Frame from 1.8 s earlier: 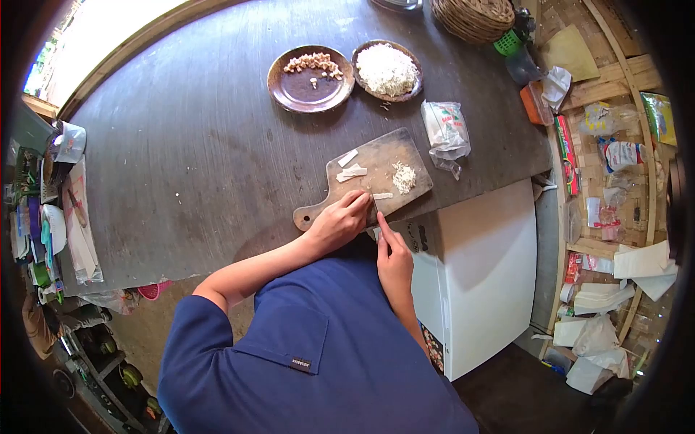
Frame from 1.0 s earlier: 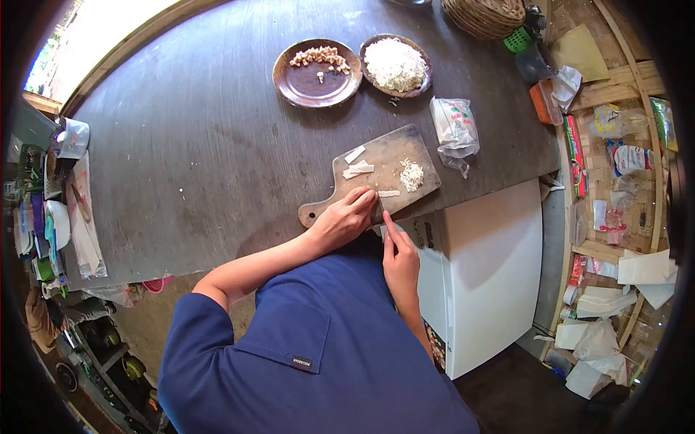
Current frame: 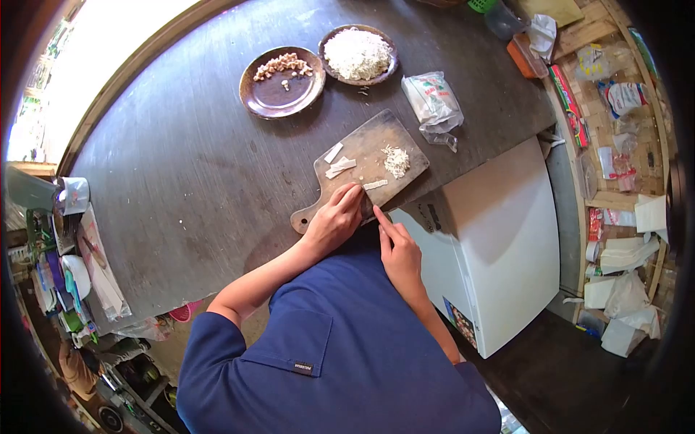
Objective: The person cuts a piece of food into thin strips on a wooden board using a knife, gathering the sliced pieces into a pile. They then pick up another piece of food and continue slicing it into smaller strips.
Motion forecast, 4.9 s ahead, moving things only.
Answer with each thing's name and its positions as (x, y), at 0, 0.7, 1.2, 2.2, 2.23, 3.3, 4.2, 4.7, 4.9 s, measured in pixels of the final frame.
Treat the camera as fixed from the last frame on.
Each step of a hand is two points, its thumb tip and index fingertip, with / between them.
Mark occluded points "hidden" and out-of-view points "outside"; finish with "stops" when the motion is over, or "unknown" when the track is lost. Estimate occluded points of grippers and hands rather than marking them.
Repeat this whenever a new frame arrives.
small kitchen knife: (374, 205) (376, 211) (376, 210) (376, 211) (376, 211) (398, 194) (400, 205) (394, 209) (393, 206)
pale flat food strip: (343, 165) (343, 165) (343, 165) (343, 165) (343, 165) (345, 164) (371, 182) stops
left hand: (355, 210)/(361, 191) (355, 211)/(361, 191) (355, 210)/(360, 190) (355, 207)/(357, 192) (355, 206)/(356, 191) (340, 170)/(339, 164) (368, 199)/(377, 182) stops
right hand: (382, 231)/(377, 207) (383, 240)/(380, 215) (382, 237)/(378, 213) (388, 237)/(380, 213) (387, 237)/(380, 213) (410, 215)/(406, 195) (408, 233)/(406, 208) (399, 240)/(398, 215) (400, 239)/(398, 215)

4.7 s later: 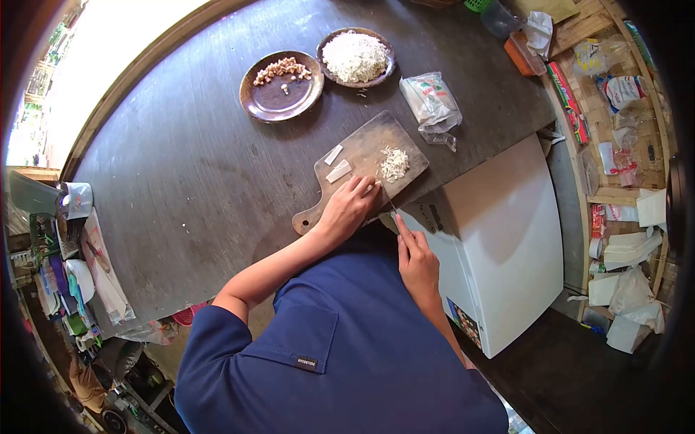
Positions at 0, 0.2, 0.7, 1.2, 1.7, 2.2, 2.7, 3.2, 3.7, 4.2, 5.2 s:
right hand: (400, 240)/(398, 215) (401, 239)/(398, 215) (401, 240)/(398, 215) (401, 236)/(397, 211) (398, 231)/(395, 207) (396, 227)/(392, 203) (396, 227)/(391, 203) (398, 234)/(394, 212) (399, 232)/(395, 208) (397, 227)/(392, 203) (401, 232)/(394, 209)

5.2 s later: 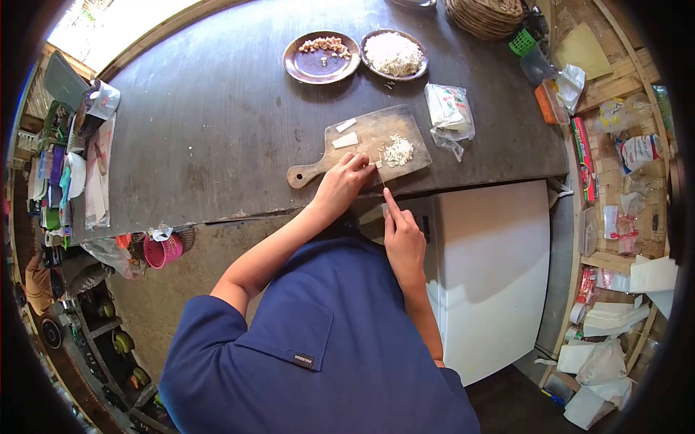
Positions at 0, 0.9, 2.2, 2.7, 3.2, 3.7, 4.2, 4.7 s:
right hand: (386, 213)/(386, 189) (385, 211)/(385, 186) (380, 206)/(380, 181) (380, 212)/(380, 187) (379, 210)/(380, 185) stops

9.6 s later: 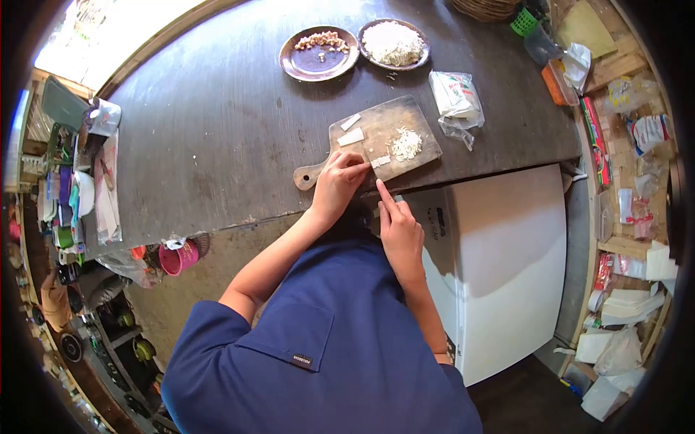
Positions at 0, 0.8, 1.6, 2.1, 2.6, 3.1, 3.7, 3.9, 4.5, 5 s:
small kitchen knife: (377, 178) (377, 184) (382, 184) (378, 176) (380, 186) (381, 186) (387, 189) (382, 191) stops
right hand: (382, 207)/(380, 182) (380, 212)/(378, 187) (383, 213)/(384, 186) (381, 202)/(380, 176) (383, 214)/(383, 189) (386, 208)/(385, 183) (392, 218)/(389, 191) stops

